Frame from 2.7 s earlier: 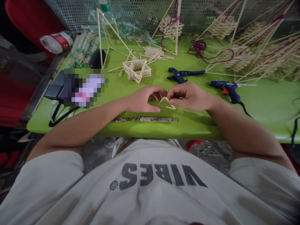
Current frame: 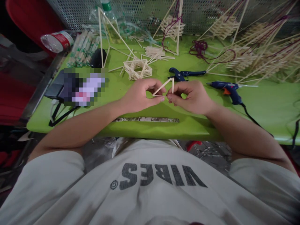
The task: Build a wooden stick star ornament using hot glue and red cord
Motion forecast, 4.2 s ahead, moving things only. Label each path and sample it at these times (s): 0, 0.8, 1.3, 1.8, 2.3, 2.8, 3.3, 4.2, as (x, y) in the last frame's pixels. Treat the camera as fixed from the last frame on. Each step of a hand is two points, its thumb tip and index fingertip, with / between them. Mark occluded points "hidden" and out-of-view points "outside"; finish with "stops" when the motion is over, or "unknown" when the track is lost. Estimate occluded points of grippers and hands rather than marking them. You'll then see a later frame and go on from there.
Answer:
small wooden stick triangle: (166, 89) (176, 87) (175, 88) (168, 104) (166, 95) (171, 93) (172, 92) (169, 90)
left hand: (164, 99)/(163, 94) (165, 91)/(161, 88) (165, 91)/(162, 84) (170, 98)/(165, 103) (167, 92)/(161, 95) (166, 91)/(159, 97) (166, 90)/(160, 98) (161, 95)/(163, 88)
right hand: (163, 99)/(171, 101) (170, 94)/(171, 97) (171, 95)/(173, 96) (168, 100)/(168, 97) (172, 85)/(173, 94) (174, 83)/(175, 91) (177, 82)/(177, 89) (171, 96)/(175, 91)

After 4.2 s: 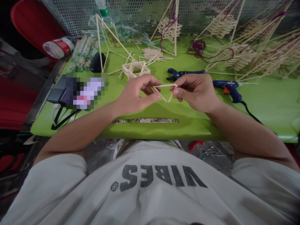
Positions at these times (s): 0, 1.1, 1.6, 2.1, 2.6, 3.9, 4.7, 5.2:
small wooden stick triangle: (166, 91) (162, 78) (164, 83) (160, 76) (157, 77) (164, 88) (161, 84) (158, 79)
left hand: (159, 96)/(161, 90) (161, 84)/(155, 87) (165, 87)/(158, 90) (160, 81)/(153, 85) (156, 80)/(152, 84) (159, 96)/(158, 97) (163, 89)/(155, 92) (160, 86)/(152, 89)
right hand: (169, 98)/(173, 92) (166, 102)/(166, 97) (166, 96)/(171, 101) (174, 102)/(180, 104) (174, 91)/(180, 95) (165, 90)/(173, 96) (167, 106)/(164, 103) (159, 128)/(149, 108)

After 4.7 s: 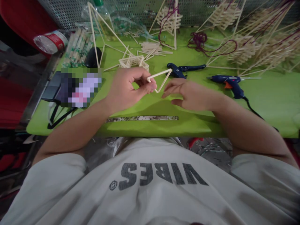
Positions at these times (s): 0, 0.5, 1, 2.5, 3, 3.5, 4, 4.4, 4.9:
small wooden stick triangle: (159, 79) (157, 73) (156, 73) (159, 81) (161, 79) (158, 92) (157, 95) (155, 93) (154, 97)
layered wooden stick star: (134, 63) (134, 63) (134, 63) (134, 63) (139, 70) (154, 98) stops
left hand: (161, 84)/(153, 88) (159, 81)/(150, 84) (161, 81)/(151, 84) (145, 66)/(141, 72) (130, 74)/(132, 72) (142, 102)/(148, 86) (146, 96)/(146, 91) (146, 89)/(151, 87) (147, 90)/(150, 89)
right hand: (166, 103)/(164, 100) (159, 125)/(147, 105) unknown

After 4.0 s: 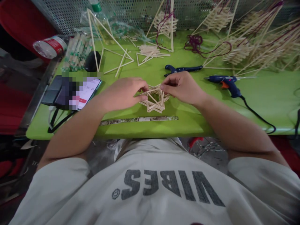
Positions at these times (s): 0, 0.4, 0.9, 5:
left hand: (146, 98)/(146, 93) (146, 91)/(150, 88) (146, 92)/(150, 91) (151, 112)/(153, 95)
right hand: (156, 88)/(162, 91) (156, 89)/(162, 91) (160, 97)/(162, 94) (171, 29)/(168, 26)

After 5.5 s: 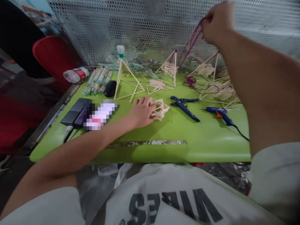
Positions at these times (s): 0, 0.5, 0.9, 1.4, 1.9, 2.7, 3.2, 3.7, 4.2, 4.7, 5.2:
layered wooden stick star: (159, 109) (155, 104) (161, 110) stops
length of red cord: (192, 41) (189, 65) (185, 98) (182, 99) (175, 90) (164, 97) (174, 109) (176, 108) (178, 108) (180, 106) (182, 113)
left hand: (155, 117)/(153, 109) (160, 100)/(158, 88) (198, 101)/(187, 95) (187, 109)/(179, 109) (174, 96)/(167, 101) (153, 75)/(152, 85) (184, 105)/(176, 109) (185, 110)/(185, 103) (184, 116)/(185, 98) (186, 110)/(179, 109) (171, 142)/(168, 143)

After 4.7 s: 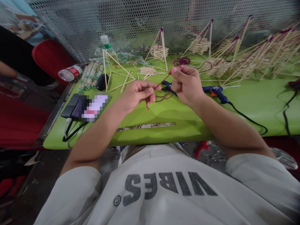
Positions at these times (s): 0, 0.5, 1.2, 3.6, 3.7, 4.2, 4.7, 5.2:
length of red cord: (160, 86) (164, 94) (159, 95) (155, 97) (155, 97) (158, 89) (162, 77) (157, 98)
left hand: (161, 88)/(160, 90) (154, 122)/(151, 124) (162, 92)/(157, 94) unknown
right hand: (170, 66)/(171, 75) (174, 61)/(176, 70) (158, 92)/(163, 98) (153, 91)/(158, 95) (152, 91)/(157, 95) (161, 87)/(161, 89) (178, 68)/(175, 72) (155, 92)/(158, 98)

